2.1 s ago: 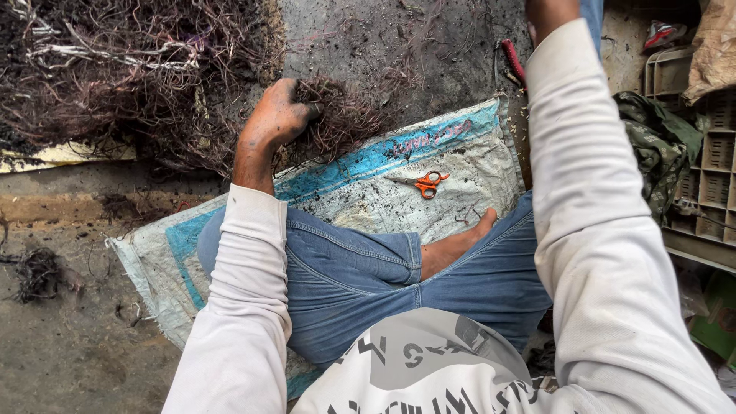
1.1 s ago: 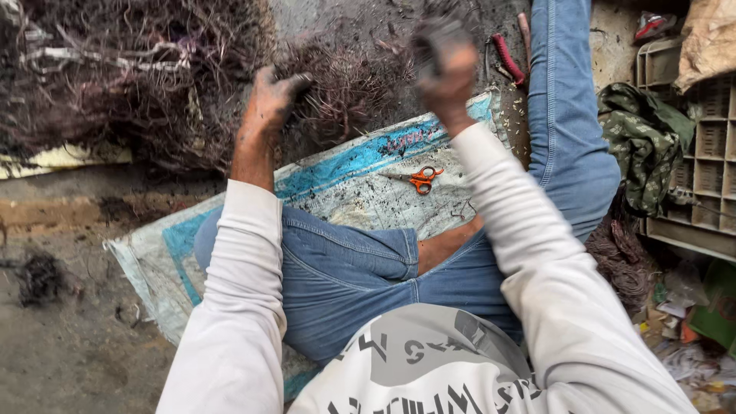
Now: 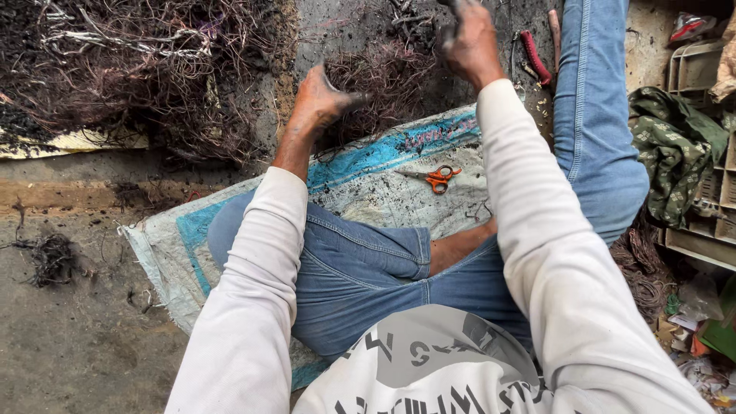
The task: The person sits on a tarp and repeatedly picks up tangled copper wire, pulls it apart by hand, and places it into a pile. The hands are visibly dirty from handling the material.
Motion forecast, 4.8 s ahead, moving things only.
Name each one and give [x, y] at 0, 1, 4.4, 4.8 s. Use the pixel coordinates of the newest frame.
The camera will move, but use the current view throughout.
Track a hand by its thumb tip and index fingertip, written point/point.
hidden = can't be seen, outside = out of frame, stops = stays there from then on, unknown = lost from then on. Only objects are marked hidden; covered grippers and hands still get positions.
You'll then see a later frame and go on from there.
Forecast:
dark twisted wire strand: [407, 18] [442, 40] hidden hidden
left hand: [367, 99]/[322, 59] [379, 95]/[346, 20] [349, 85]/[346, 70] [417, 88]/[375, 17]
right hand: [445, 24]/outside [446, 47]/[441, 27] unknown

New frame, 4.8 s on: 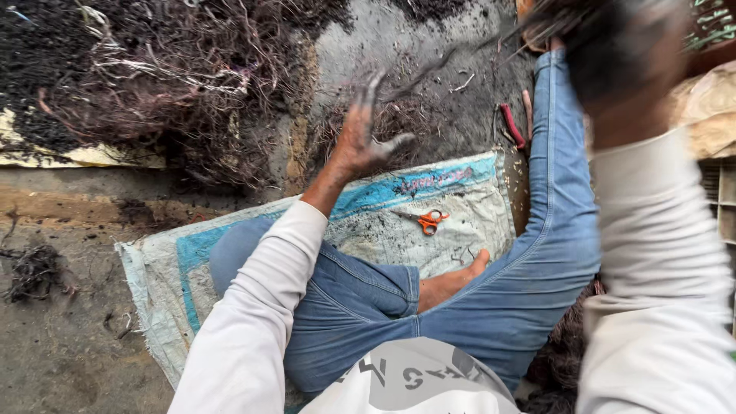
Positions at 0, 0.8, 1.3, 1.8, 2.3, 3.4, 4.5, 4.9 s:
tangled copper wire bundle: [391, 124] [391, 124] [392, 127] [392, 126] [372, 139] [356, 144] [413, 87] [377, 101]
dark twisted wire strand: hidden [542, 69] outside hidden hidden hidden hidden hidden
left hand: [411, 139]/[380, 79] [361, 104]/[352, 118] [391, 123]/[382, 131] [395, 145]/[387, 137] [340, 115]/[334, 108] [332, 127]/[321, 132] [345, 117]/[378, 99] [344, 116]/[343, 104]

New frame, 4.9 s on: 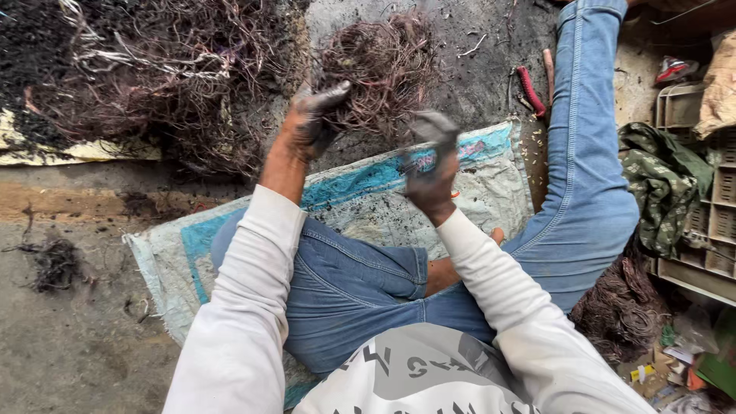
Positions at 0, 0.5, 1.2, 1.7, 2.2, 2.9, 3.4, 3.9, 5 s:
tangled copper wire bundle: [377, 71] [381, 75] [403, 84] [386, 104] [385, 108] [404, 111] [407, 120] stops
left hand: [341, 91]/[341, 77] [335, 95]/[336, 81] [380, 123]/[353, 88] [372, 112]/[372, 99] [380, 116]/[372, 102] [391, 130]/[392, 93] [382, 146]/[405, 108] [385, 144]/[403, 118] [381, 142]/[399, 113]
right hand: [411, 139]/[417, 120] [467, 60]/[463, 34] [454, 74]/[461, 57] [489, 103]/[506, 70] [428, 99]/[420, 80] [436, 92]/[424, 81] [444, 116]/[435, 99] [432, 97]/[424, 85] [420, 83]/[411, 73]

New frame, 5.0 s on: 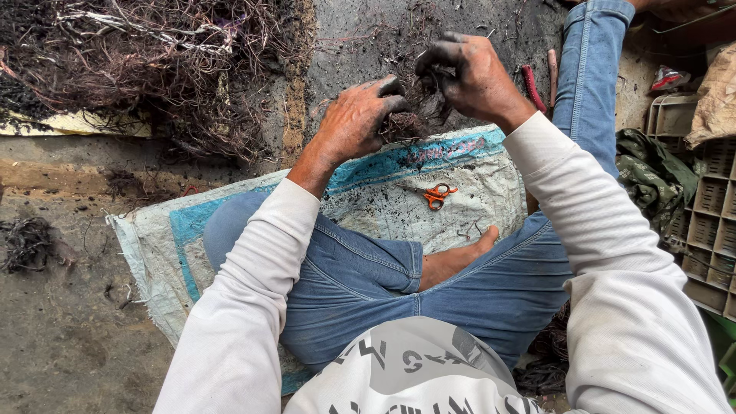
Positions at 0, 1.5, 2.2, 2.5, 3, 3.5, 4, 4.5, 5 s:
left hand: [383, 134]/[405, 106] [399, 141]/[415, 80] [399, 139]/[421, 73] [395, 138]/[423, 75] [382, 134]/[422, 81] [392, 138]/[429, 88] [406, 135]/[421, 71] [416, 137]/[423, 79] [405, 136]/[419, 76]
right hand: [429, 76]/[421, 65] [429, 63]/[427, 62] [465, 41]/[472, 10] [451, 67]/[479, 8] [458, 49]/[441, 60] [441, 60]/[444, 45] [433, 64]/[434, 57] [436, 54]/[442, 45] [435, 74]/[462, 12]

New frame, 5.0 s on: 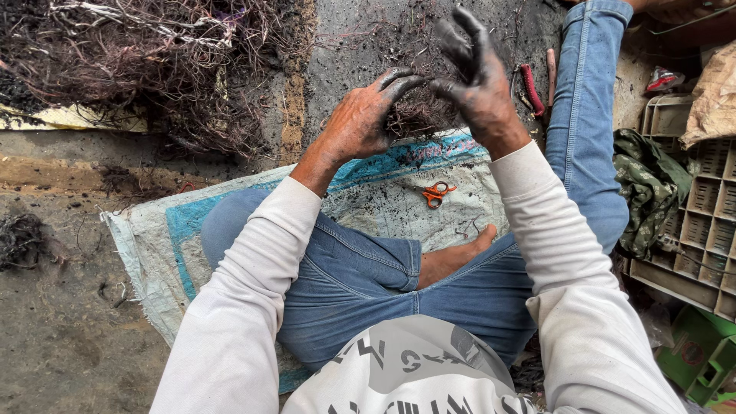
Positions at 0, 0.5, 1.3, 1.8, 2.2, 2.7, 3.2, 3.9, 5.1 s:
left hand: [407, 136]/[421, 76] [411, 139]/[422, 80] [392, 134]/[422, 88] [404, 138]/[420, 82] [414, 139]/[419, 82] [387, 132]/[424, 88] [388, 131]/[419, 98] [389, 134]/[422, 96] [401, 128]/[423, 68]
right hand: [437, 74]/[465, 12] [435, 78]/[449, 20] [423, 76]/[423, 67] [428, 77]/[437, 45] [432, 101]/[455, 21] [442, 76]/[451, 26] [426, 82]/[430, 72] [434, 67]/[441, 70] [430, 81]/[439, 59]

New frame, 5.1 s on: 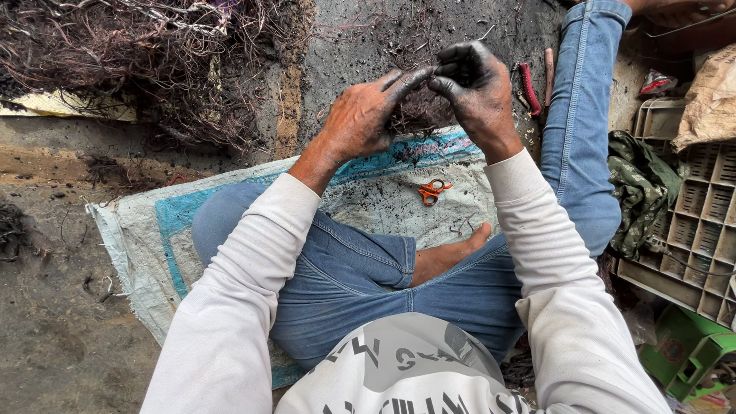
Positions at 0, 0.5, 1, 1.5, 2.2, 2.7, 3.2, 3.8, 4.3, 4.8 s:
tangled copper wire bundle: [420, 109] [418, 107] [418, 107] [419, 108] [399, 85] [399, 68] [426, 88] [418, 104] [414, 80] [401, 65]
left hand: [399, 127]/[423, 67] [412, 124]/[425, 70] [410, 122]/[426, 74] [417, 127]/[429, 73] [393, 96]/[386, 79] [389, 90]/[363, 64] [405, 112]/[411, 95] [384, 112]/[399, 94] [408, 109]/[388, 55] [379, 74]/[366, 52]
right hand: [430, 81]/[439, 59] [432, 76]/[442, 53] [445, 64]/[464, 43] [446, 69]/[447, 53] [478, 65]/[472, 63] [404, 157]/[381, 133] [494, 79]/[496, 72] [472, 114]/[493, 48] [412, 90]/[481, 54] [458, 93]/[471, 84]

